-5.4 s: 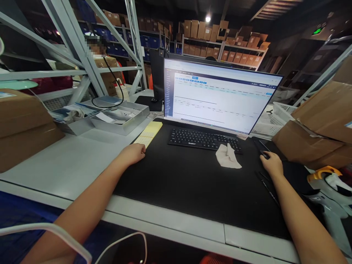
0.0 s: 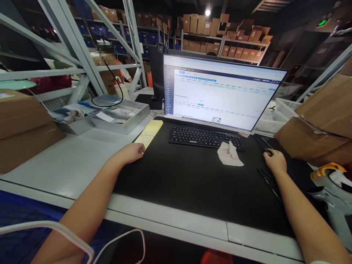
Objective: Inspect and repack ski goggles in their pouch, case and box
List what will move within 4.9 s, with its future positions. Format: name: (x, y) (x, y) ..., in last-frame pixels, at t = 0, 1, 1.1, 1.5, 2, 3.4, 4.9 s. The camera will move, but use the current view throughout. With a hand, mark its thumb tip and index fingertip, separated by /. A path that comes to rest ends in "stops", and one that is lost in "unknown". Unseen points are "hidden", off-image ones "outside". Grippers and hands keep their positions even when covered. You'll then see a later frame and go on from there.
left hand: (140, 156)/(143, 154) (140, 157)/(143, 154) (140, 157)/(143, 154) (141, 157)/(143, 154) (141, 156)/(145, 153) (146, 156)/(146, 156) (127, 206)/(136, 204)

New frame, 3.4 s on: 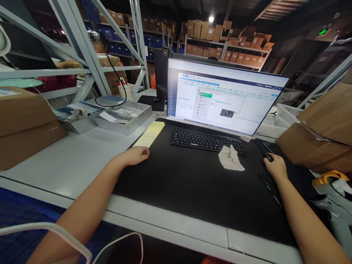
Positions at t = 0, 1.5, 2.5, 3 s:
left hand: (147, 157)/(147, 158) (126, 207)/(136, 206) (125, 209)/(133, 212) (126, 208)/(133, 211)
right hand: (264, 158)/(266, 154) (263, 157)/(265, 154) (260, 157)/(258, 153) (259, 156)/(259, 152)

